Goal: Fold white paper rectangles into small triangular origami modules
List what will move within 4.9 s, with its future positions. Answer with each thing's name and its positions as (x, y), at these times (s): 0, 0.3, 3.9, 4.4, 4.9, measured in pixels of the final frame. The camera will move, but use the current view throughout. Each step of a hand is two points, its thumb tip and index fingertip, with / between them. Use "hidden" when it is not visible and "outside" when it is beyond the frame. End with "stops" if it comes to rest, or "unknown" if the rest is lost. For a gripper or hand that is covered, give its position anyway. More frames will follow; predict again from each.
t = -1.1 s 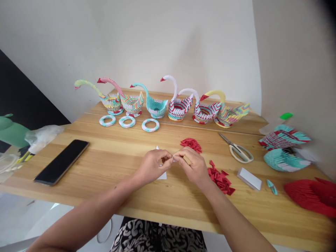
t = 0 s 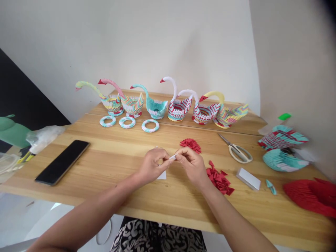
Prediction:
left hand: (174, 158)/(168, 165) (175, 158)/(171, 163) (170, 156)/(165, 164) (170, 157)/(166, 166) (170, 155)/(168, 156)

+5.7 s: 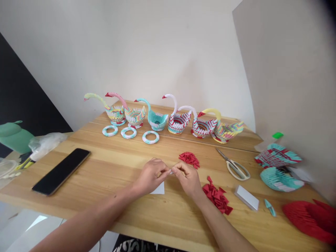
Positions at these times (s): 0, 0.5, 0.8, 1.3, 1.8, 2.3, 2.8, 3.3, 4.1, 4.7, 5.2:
small folded white paper piece: (171, 172) (171, 169) (172, 171) (171, 173) (170, 170) (171, 168) (168, 171) (166, 160) stops
left hand: (170, 170)/(166, 177) (169, 167)/(166, 174) (168, 168)/(166, 175) (170, 170)/(166, 176) (169, 170)/(168, 173) (168, 167)/(167, 173) (169, 166)/(168, 173) (163, 161)/(164, 156) (166, 165)/(165, 171) (165, 163)/(164, 170) (166, 165)/(167, 171)
right hand: (173, 167)/(173, 174) (175, 168)/(174, 173) (176, 168)/(174, 174) (174, 169)/(173, 175) (173, 169)/(173, 173) (174, 168)/(173, 172) (174, 169)/(172, 172) (174, 166)/(166, 158) (174, 168)/(168, 170) (172, 166)/(168, 167) (172, 164)/(173, 166)

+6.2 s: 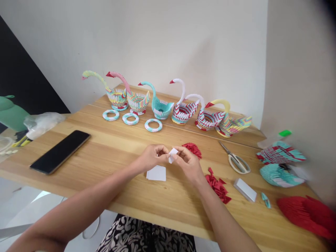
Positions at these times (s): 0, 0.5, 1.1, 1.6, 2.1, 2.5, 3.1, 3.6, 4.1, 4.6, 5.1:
right hand: (173, 156)/(171, 151) (175, 154)/(174, 154) (179, 157)/(171, 157) (177, 158)/(170, 157) (178, 156)/(171, 153) (174, 154)/(173, 161) (182, 150)/(179, 156) (175, 153)/(175, 158) stops

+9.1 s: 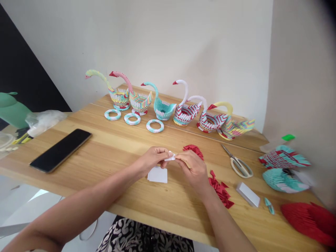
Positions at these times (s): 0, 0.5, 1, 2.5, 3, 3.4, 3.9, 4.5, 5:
small folded white paper piece: (170, 157) (172, 155) (173, 154) (175, 158) (179, 158) (178, 160) (176, 159) stops
left hand: (175, 153)/(166, 162) (174, 156)/(171, 162) (173, 156)/(171, 161) (176, 159)/(171, 165) (176, 160)/(172, 164) (175, 160)/(173, 164) (177, 159)/(171, 162) (176, 159)/(172, 163) (172, 159)/(172, 162)
right hand: (178, 160)/(172, 159) (178, 157)/(175, 159) (177, 156)/(177, 153) (178, 157)/(177, 161) (180, 153)/(185, 165) (179, 155)/(183, 167) (179, 156)/(180, 165) (178, 157)/(178, 163) (176, 157)/(177, 162)

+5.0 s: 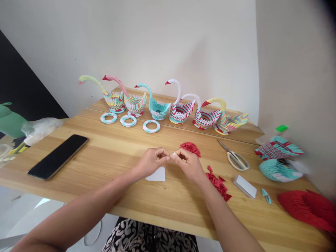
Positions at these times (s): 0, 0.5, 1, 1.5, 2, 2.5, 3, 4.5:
small folded white paper piece: (173, 155) (173, 155) (172, 156) (172, 155) (172, 151) (172, 152) (171, 152) (176, 149)
left hand: (169, 158)/(168, 160) (170, 158)/(169, 161) (170, 155)/(169, 159) (170, 155)/(168, 159) (168, 152)/(167, 156) (116, 161)/(116, 149) (65, 170)/(66, 165) (174, 151)/(172, 155)
right hand: (172, 155)/(174, 160) (173, 155)/(175, 162) (174, 154)/(175, 162) (174, 154)/(174, 161) (175, 152)/(171, 152) (173, 153)/(171, 154) (173, 153)/(171, 155) (179, 149)/(176, 151)

